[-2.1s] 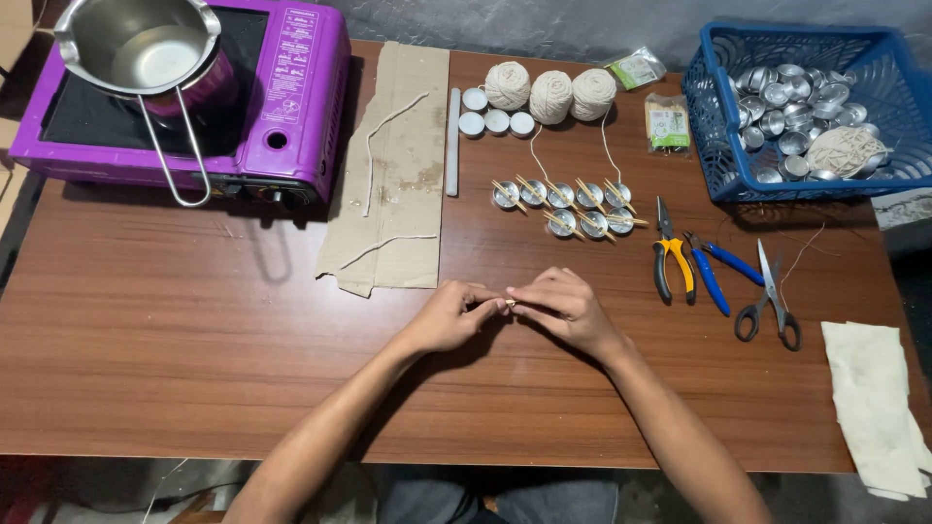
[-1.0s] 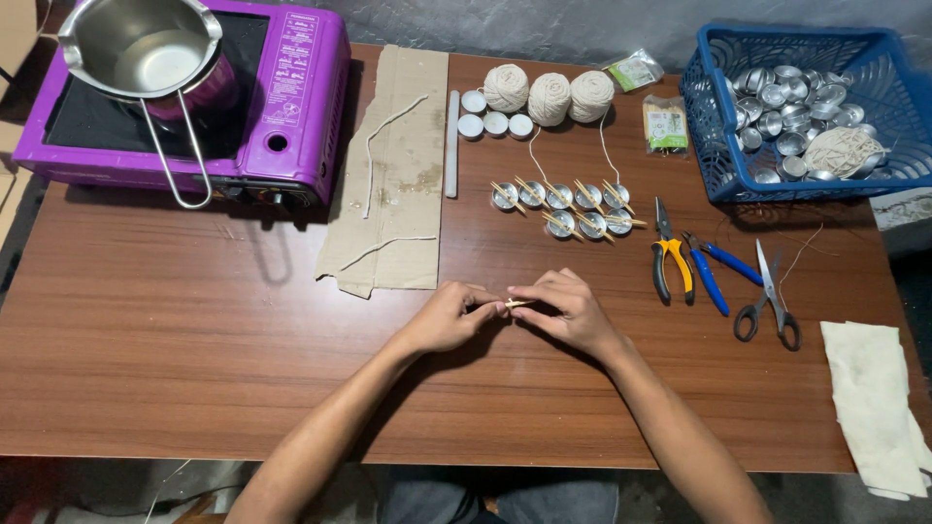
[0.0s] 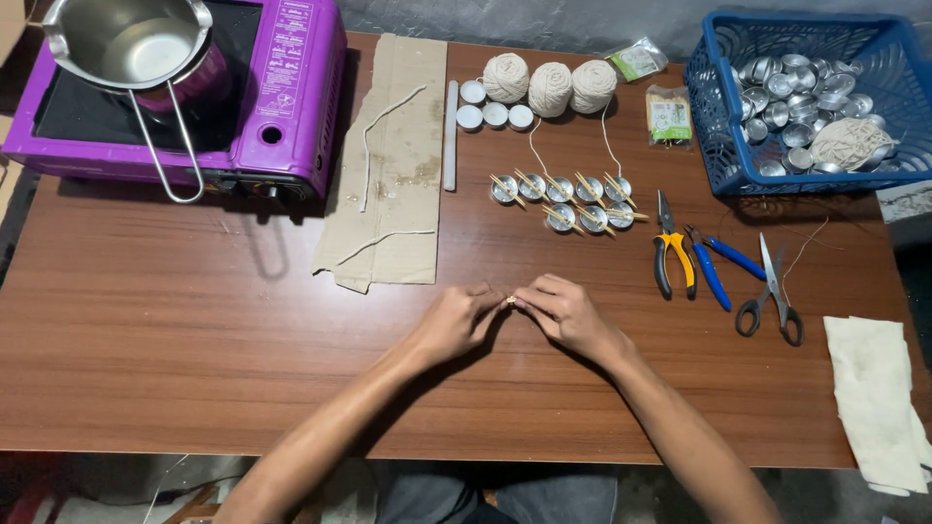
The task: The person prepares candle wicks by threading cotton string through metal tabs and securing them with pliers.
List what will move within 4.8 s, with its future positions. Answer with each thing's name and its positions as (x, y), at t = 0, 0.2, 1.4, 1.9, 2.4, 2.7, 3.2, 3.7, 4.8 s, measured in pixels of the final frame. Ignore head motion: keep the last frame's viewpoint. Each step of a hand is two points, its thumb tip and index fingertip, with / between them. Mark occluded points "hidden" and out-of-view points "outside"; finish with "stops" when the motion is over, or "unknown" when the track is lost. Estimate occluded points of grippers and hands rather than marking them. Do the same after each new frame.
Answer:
left hand: (506, 310)/(508, 317) (505, 305)/(507, 313) (508, 311)/(513, 316) (508, 312)/(510, 310) (497, 293)/(504, 274) (490, 282)/(460, 304) (494, 292)/(497, 279) (499, 294)/(505, 287) (505, 298)/(509, 291)
right hand: (517, 302)/(507, 299) (515, 301)/(508, 298) (515, 302)/(510, 299) (522, 296)/(508, 293) (529, 291)/(519, 282) (528, 292)/(519, 286) (532, 289)/(524, 283) (533, 286)/(526, 281) (526, 293)/(520, 290)

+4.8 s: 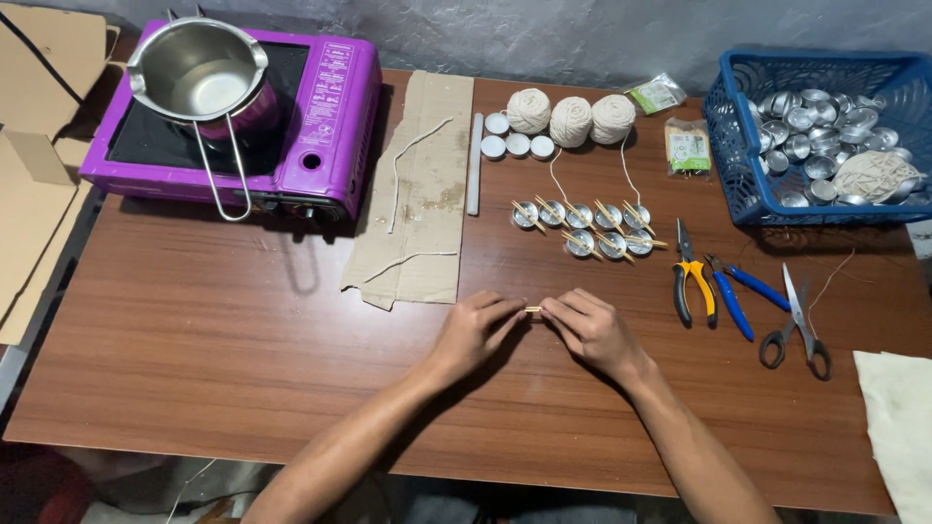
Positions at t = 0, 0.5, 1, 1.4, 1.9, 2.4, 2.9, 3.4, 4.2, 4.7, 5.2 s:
left hand: (524, 317)/(528, 310) (525, 326)/(525, 325) (528, 325)/(526, 323) (518, 332)/(520, 322) (528, 322)/(523, 326) (530, 318)/(521, 317) (530, 316)/(523, 319) (519, 323)/(523, 315) (524, 323)/(520, 324) stops

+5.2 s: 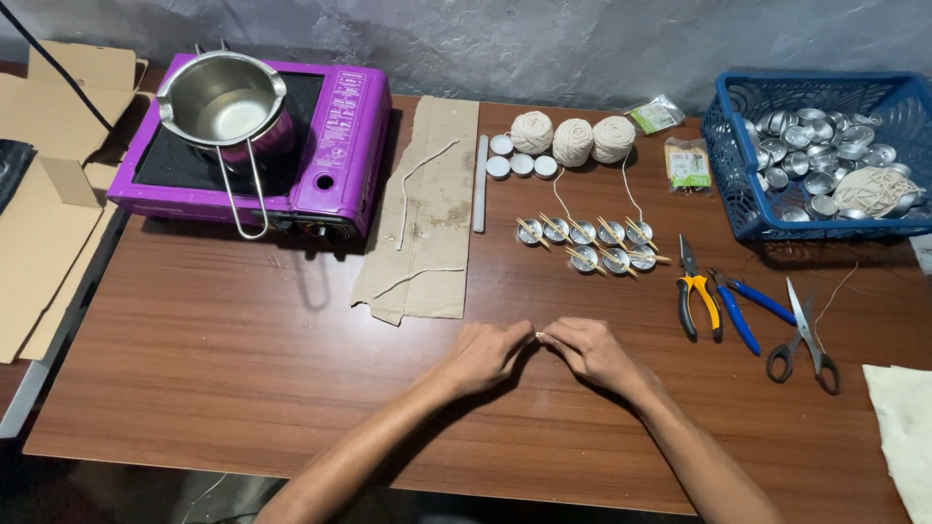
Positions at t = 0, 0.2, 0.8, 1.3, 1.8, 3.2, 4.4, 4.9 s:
right hand: (541, 336)/(544, 344) (543, 335)/(544, 338) outside (671, 515)/(734, 522) (555, 336)/(552, 335) (554, 343)/(542, 341) (761, 280)/(766, 283) (638, 296)/(632, 279)

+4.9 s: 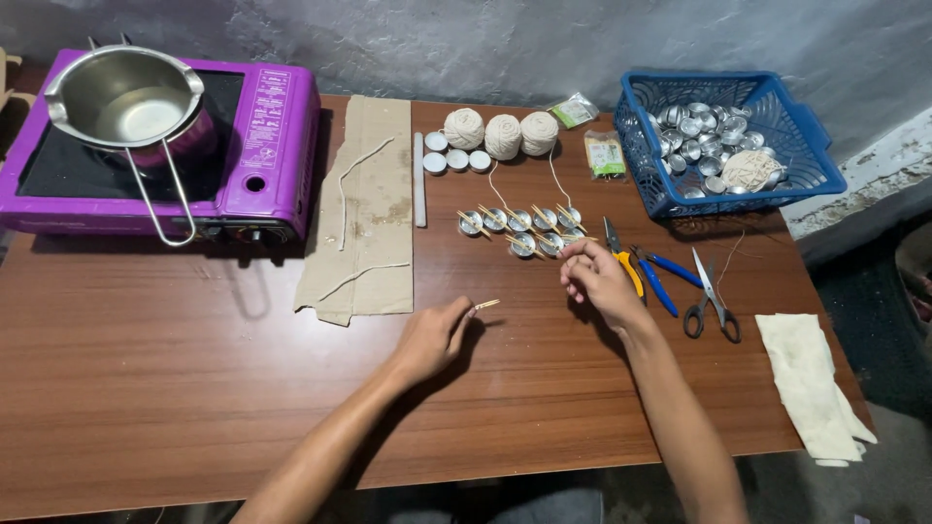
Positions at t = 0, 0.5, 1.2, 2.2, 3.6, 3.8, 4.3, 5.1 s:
pair of toothpicks with white wick: (484, 306) (482, 305) (481, 302) (486, 318) (488, 326) (488, 331) (488, 342) (487, 345)
thin piece of copper wire: (571, 262) (540, 311) (526, 304) (493, 325) (491, 331) (491, 336) (492, 342) (491, 346)
left hand: (470, 317)/(469, 320) (469, 317)/(468, 322) (471, 312)/(468, 322) (480, 322)/(477, 333) (480, 324)/(474, 342) (479, 331)/(479, 352) (482, 342)/(476, 358) (483, 350)/(473, 361)
right hand: (568, 269)/(561, 255) (543, 300)/(530, 283) (538, 290)/(517, 291) (490, 321)/(482, 307) (495, 329)/(486, 319) (492, 333)/(485, 325) (504, 352)/(493, 340) (518, 364)/(491, 349)

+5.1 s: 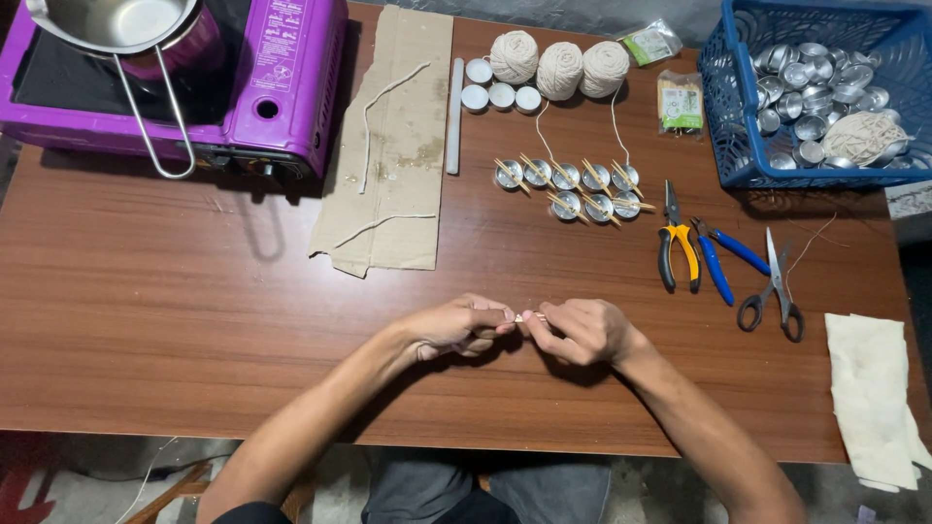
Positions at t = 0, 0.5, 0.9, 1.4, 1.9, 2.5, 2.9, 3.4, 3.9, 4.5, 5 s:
pair of toothpicks with white wick: (520, 317) (519, 295) (522, 298) (522, 302) (520, 305) (525, 319) (534, 328) (545, 344) (542, 350) (538, 331) (533, 319)
thin piece of copper wire: (524, 319) (524, 302) (525, 306) (525, 306) (523, 308) (529, 318) (537, 324) (544, 338) (541, 344) (538, 331) (534, 319)
left hand: (515, 321)/(503, 333) (504, 300)/(503, 308) (504, 318)/(510, 306) (509, 316)/(508, 310) (512, 308)/(506, 319) (512, 322)/(522, 320) (515, 336)/(520, 333) (527, 348)/(514, 345) (517, 346)/(503, 351) (519, 333)/(505, 331) (516, 327)/(504, 323)
right hand: (553, 343)/(524, 322) (533, 307)/(537, 275) (526, 303)/(533, 291) (526, 306)/(526, 299) (526, 307)/(521, 304) (530, 316)/(531, 316) (537, 326)/(535, 331) (545, 335)/(538, 342) (539, 339)/(534, 346) (535, 342)/(537, 318) (536, 325)/(534, 315)

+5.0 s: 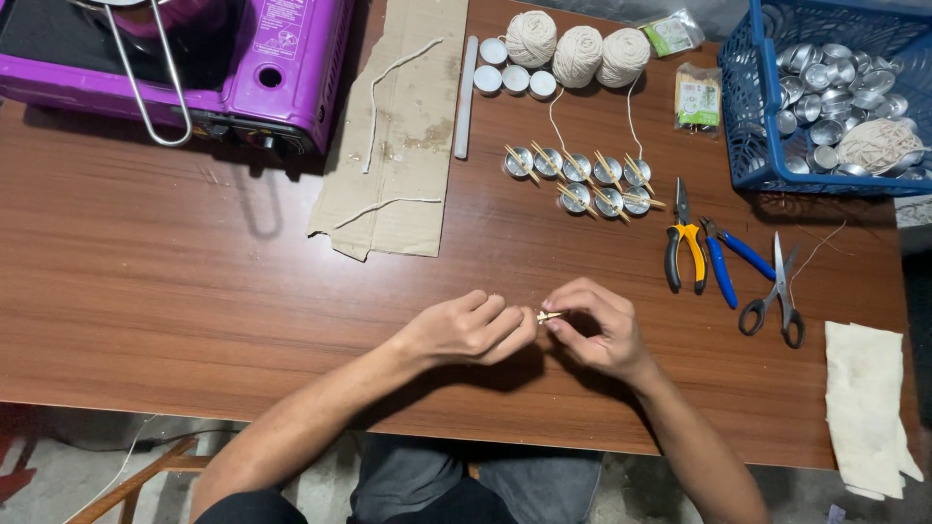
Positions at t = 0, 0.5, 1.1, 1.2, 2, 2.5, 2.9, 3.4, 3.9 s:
pair of toothpicks with white wick: (545, 316) (542, 311) (541, 308) (541, 307) (538, 306) (535, 309) (534, 304) (533, 293) (534, 294)
left hand: (528, 323)/(515, 318) (529, 315)/(517, 313) (527, 314)/(519, 307) (525, 316)/(517, 308) (523, 316)/(520, 308) (519, 319)/(516, 311) (522, 320)/(524, 309) (519, 311)/(520, 307) (509, 308)/(520, 300)
right hand: (547, 321)/(545, 312) (544, 317)/(540, 309) (549, 317)/(540, 310) (550, 316)/(540, 313) (542, 307)/(536, 295) (540, 312)/(536, 311) (539, 305)/(537, 303) (537, 295)/(533, 293) (534, 299)/(535, 303)

